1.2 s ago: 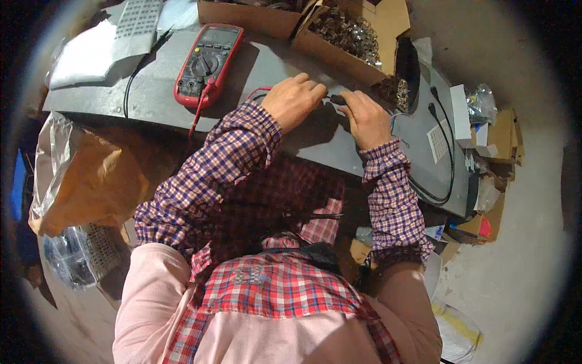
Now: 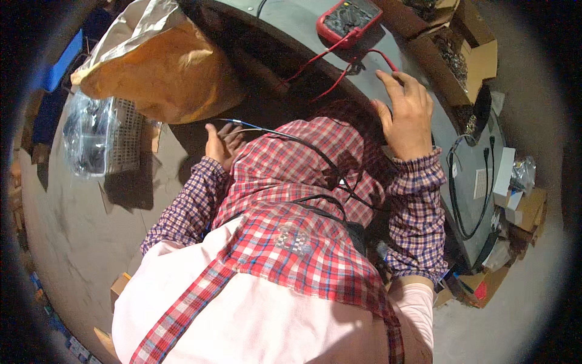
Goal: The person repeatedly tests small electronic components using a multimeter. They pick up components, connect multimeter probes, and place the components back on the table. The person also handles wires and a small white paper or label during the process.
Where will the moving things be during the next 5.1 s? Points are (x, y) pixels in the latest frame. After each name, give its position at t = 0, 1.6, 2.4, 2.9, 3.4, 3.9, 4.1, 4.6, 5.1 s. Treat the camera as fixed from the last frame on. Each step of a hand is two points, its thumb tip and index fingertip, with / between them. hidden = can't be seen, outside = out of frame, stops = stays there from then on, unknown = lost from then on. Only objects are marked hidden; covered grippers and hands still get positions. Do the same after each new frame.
red multimeter probe: (390, 65) (401, 78) stops
black multimeter probe: hidden outside (320, 39) (313, 43) (309, 42) (305, 46) (301, 47) (300, 42) outside
black power cord with ring terminals: (338, 173) (443, 182) (440, 185) (444, 183) (445, 183) (446, 184) (447, 180) (447, 176) (455, 170)
left hand: (209, 122)/(229, 126) outside (314, 45)/(313, 35) (307, 47)/(304, 40) (301, 46)/(298, 40) (298, 48)/(297, 43) (297, 48)/(297, 43) (297, 43)/(298, 38) outside
right hand: (381, 100)/(387, 73) (362, 64)/(351, 68) (353, 72)/(346, 76) (342, 73)/(347, 77) (338, 73)/(345, 80) (336, 73)/(341, 80) (332, 73)/(339, 81) (329, 72)/(335, 75) (352, 70)/(352, 73)

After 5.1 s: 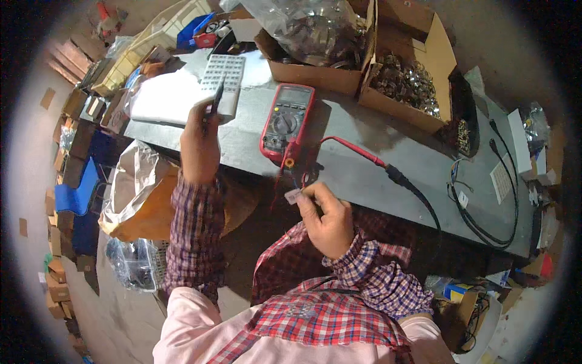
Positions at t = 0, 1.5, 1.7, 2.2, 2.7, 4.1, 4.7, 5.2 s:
red multimeter probe: (364, 153) (372, 156) (378, 161) (366, 159) stops
black multimeter probe: (217, 98) (235, 100) stops
black power cord with ring terminals: (439, 238) (404, 281) (405, 284) (349, 241) (437, 328) hidden hidden hidden
black power cord with ring terminals: (500, 243) (500, 243) (500, 243) (500, 243) (500, 243) (497, 225) (380, 283) (355, 283)
left hand: (222, 116)/(219, 105) (376, 159)/(381, 152) (377, 170)/(388, 151) (297, 154)/(301, 138) (338, 163)/(348, 147) (368, 160)/(383, 147) (192, 204)/(198, 186) (234, 234)/(229, 223)
right hand: (302, 195)/(305, 196) (434, 198)/(442, 195) (414, 235)/(416, 226) (369, 229)/(369, 221) (454, 329)/(461, 318) (510, 242)/(514, 234) (460, 296)/(466, 293) (386, 265)/(386, 256)

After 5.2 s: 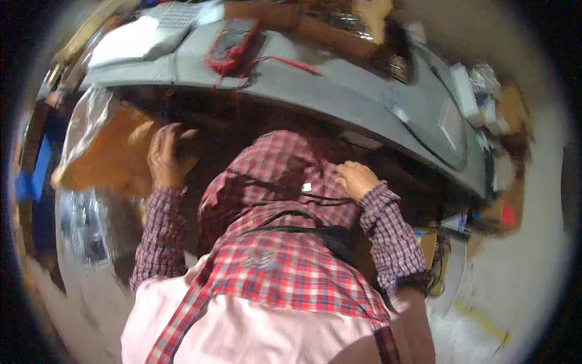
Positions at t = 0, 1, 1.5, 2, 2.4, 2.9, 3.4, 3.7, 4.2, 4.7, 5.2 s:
black power cord with ring terminals: (305, 195) (228, 131) (246, 146) (237, 128) (239, 125) (241, 123) (271, 93) (293, 81) (288, 98) (274, 125) (250, 126)
white sheet of printed labels: (173, 23) (173, 23) (172, 21) (210, 35) (201, 47) (206, 46) (210, 34) (195, 12) (180, 54) stops
small white label sticker: hidden hidden hidden hidden hidden hidden (237, 46) (255, 43) (254, 57) (237, 91) (218, 89)
left hand: (181, 140)/(177, 129) (178, 129)/(184, 116) (167, 30)/(156, 35) (198, 68)/(197, 61) (205, 75)/(205, 64) (204, 72)/(206, 63) (190, 49)/(192, 42) (167, 22)/(144, 19) (236, 60)/(240, 61) (224, 95)/(229, 101) (212, 97)/(220, 98)
right hand: (335, 179)/(333, 172) (219, 128)/(218, 129) (205, 94)/(210, 91) (205, 58)/(210, 45) (212, 59)/(217, 53) (216, 56)/(218, 55) (250, 42)/(251, 43) (272, 40)/(268, 46) (266, 56)/(266, 60) (254, 116)/(266, 116) (249, 125)/(252, 128)

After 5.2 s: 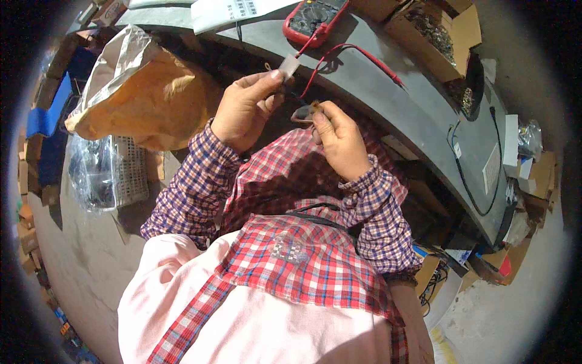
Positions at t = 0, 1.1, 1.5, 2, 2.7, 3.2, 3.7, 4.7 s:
black power cord with ring terminals: (307, 114) (309, 119) (312, 115) (312, 116) (312, 119) (314, 117) (333, 144) (380, 194)
small white label sticker: (288, 66) (306, 91) (301, 97) (304, 95) (311, 96) (311, 96) (251, 63) (247, 107)
left hand: (279, 75)/(287, 77) (295, 92)/(300, 93) (281, 84)/(299, 97) (294, 101)/(302, 100) (303, 100)/(309, 101) (308, 97)/(312, 102) (252, 72)/(261, 73) (243, 107)/(251, 112)
right hand: (313, 118)/(314, 121) (309, 109)/(308, 112) (313, 108)/(307, 116) (311, 110)/(306, 117) (316, 115)/(316, 118) (314, 115)/(314, 115) (331, 154)/(335, 142) (472, 246)/(475, 249)

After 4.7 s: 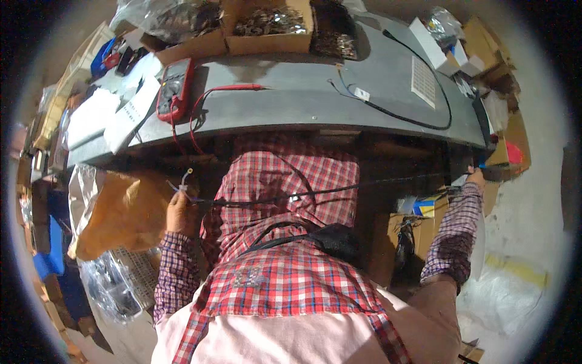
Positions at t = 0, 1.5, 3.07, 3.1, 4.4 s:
red multimeter probe: (241, 87) (252, 79) (241, 85) (241, 84) (185, 97)
black power cord with ring terminals: (335, 189) (283, 182) (314, 191) (314, 191) (366, 134)
left hand: (180, 191)/(188, 190) (255, 87)/(253, 80) (253, 93)/(256, 84) (253, 93)/(256, 85) (131, 188)/(127, 182)
right hand: (468, 167)/(474, 168) (304, 114)/(307, 100) (313, 90)/(312, 78) (312, 90)/(311, 77) (217, 206)/(222, 191)

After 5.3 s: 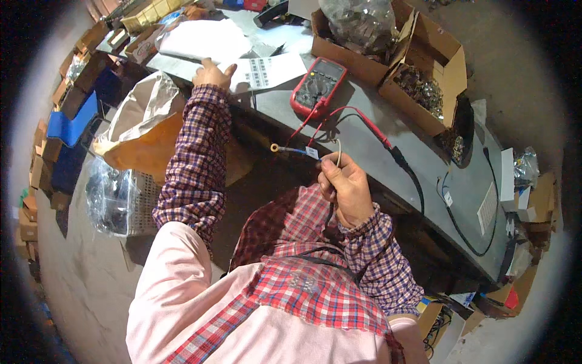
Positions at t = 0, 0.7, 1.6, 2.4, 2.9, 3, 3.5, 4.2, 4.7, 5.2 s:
black multimeter probe: (276, 51) (276, 51) (298, 135) (292, 144) (286, 145) (287, 144) (290, 141) (289, 141) (289, 141) (259, 72)
black power cord with ring terminals: (418, 220) (425, 219) (424, 219) (427, 220) (430, 220) (430, 220) (431, 220) (431, 222) (432, 222) (379, 234)
white sheet of printed labels: (262, 73) (226, 31) (234, 38) stops
small white label sticker: (312, 152) (311, 152) (355, 143) (341, 149) (333, 149) (332, 147) (333, 147) (331, 148) (331, 148) hidden
left hand: (236, 69)/(208, 64) (224, 47)/(196, 51) (292, 143)/(292, 133) (287, 154)/(288, 144) (281, 153)/(279, 145) (281, 153)/(280, 145) (283, 152)/(282, 144) (284, 152)/(281, 144) (282, 151)/(280, 143) (263, 82)/(262, 79)
right hand: (326, 160)/(324, 164) (324, 161)/(321, 164) (362, 150)/(357, 156) (351, 154)/(347, 162) (341, 154)/(336, 162) (340, 154)/(336, 161) (342, 153)/(336, 161) (340, 154)/(334, 161) (340, 154)/(334, 161) (419, 153)/(409, 158)

